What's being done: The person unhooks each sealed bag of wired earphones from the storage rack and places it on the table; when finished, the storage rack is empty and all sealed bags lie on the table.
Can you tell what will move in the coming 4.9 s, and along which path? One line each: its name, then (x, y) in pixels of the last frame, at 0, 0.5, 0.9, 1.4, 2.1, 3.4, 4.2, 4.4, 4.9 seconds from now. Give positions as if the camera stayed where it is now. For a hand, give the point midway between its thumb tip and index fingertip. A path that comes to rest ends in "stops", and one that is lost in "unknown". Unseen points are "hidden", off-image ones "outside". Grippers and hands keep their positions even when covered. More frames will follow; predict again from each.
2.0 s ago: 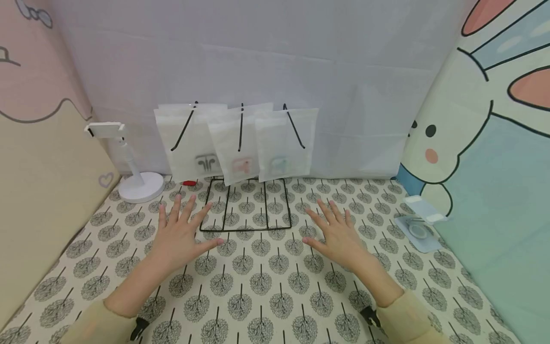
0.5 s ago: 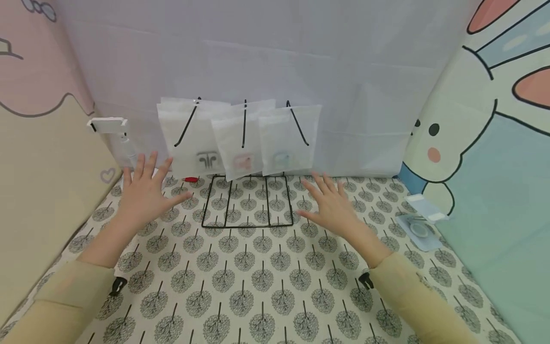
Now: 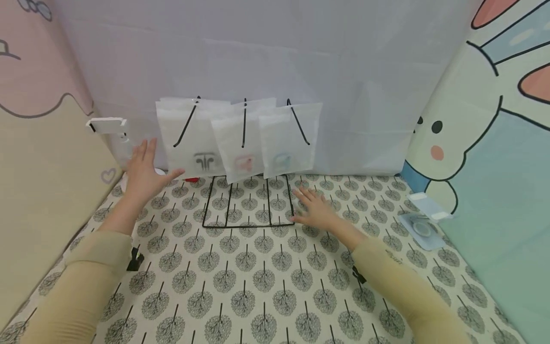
white sealed bag with black earphones: (189, 140) (189, 140) (189, 143) (189, 143) (182, 148) (161, 156) (145, 173) (141, 177) (130, 189)
left hand: (166, 153) (166, 146) (168, 154) (167, 159) (156, 159) (131, 158) (104, 174) (101, 180) (84, 193)

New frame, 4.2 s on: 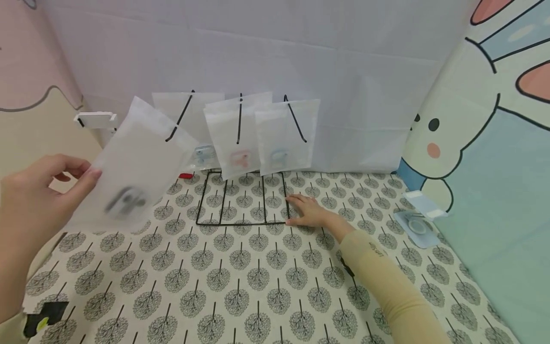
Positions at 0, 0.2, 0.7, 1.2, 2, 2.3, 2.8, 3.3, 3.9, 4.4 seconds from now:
white sealed bag with black earphones: (133, 170) (128, 174) (115, 186) (109, 214) (91, 239) (90, 254) (92, 270) (91, 275) (89, 276) (73, 280)
left hand: (91, 171) (88, 177) (69, 190) (70, 203) (60, 238) (60, 245) (63, 256) (70, 268) (69, 275) (84, 229)

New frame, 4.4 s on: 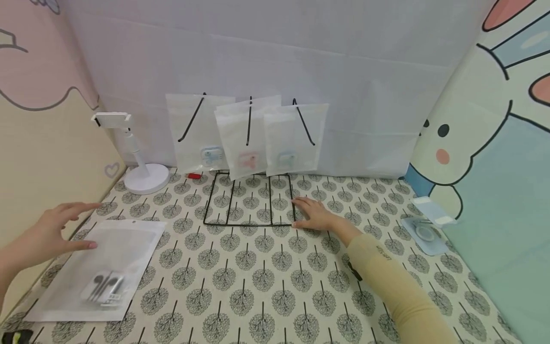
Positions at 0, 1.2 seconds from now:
left hand: (97, 225) (172, 141)

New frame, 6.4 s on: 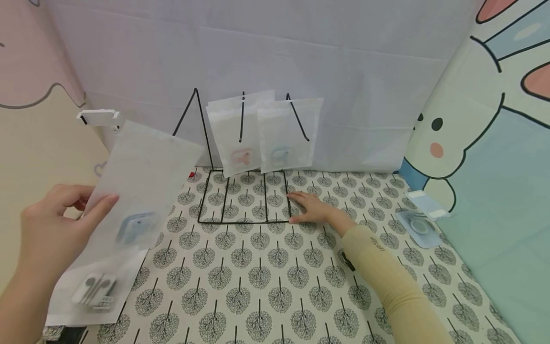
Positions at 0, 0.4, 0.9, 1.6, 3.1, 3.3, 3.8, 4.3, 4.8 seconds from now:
white sealed bag with blue earphones: (143, 190) (141, 211) (148, 235) (171, 248) (176, 269) (173, 270) (171, 273) (182, 273) (182, 273)
left hand: (108, 200) (106, 204) (131, 229) (148, 250) (160, 269) (158, 273) (154, 273) (165, 230) (198, 181)

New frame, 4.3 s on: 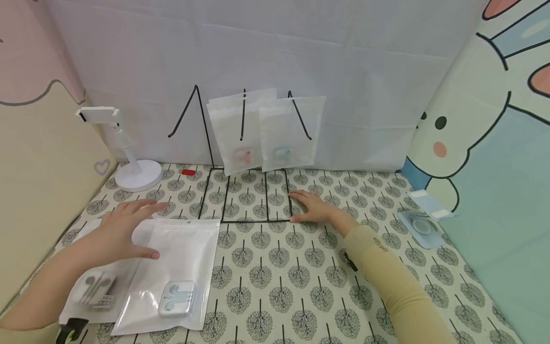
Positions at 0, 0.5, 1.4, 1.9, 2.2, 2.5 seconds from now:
left hand: (165, 229) (198, 179) (219, 146) stops

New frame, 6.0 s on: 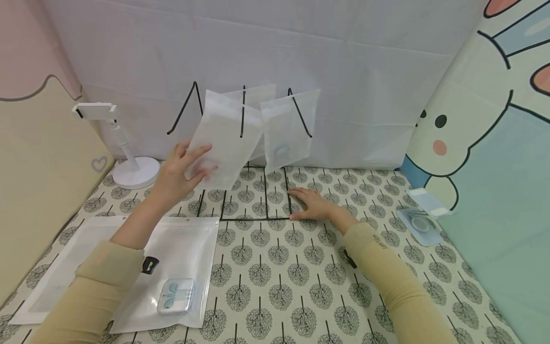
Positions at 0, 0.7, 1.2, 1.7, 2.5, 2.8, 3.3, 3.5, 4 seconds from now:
white sealed bag with pink earphones: (222, 144) (214, 149) (214, 154) (206, 152) (196, 149) (194, 148) (188, 157) (187, 159) (185, 165)
left hand: (206, 160) (196, 163) (185, 169) (177, 168) (161, 157) (156, 158) (148, 164) (146, 168) (144, 172)

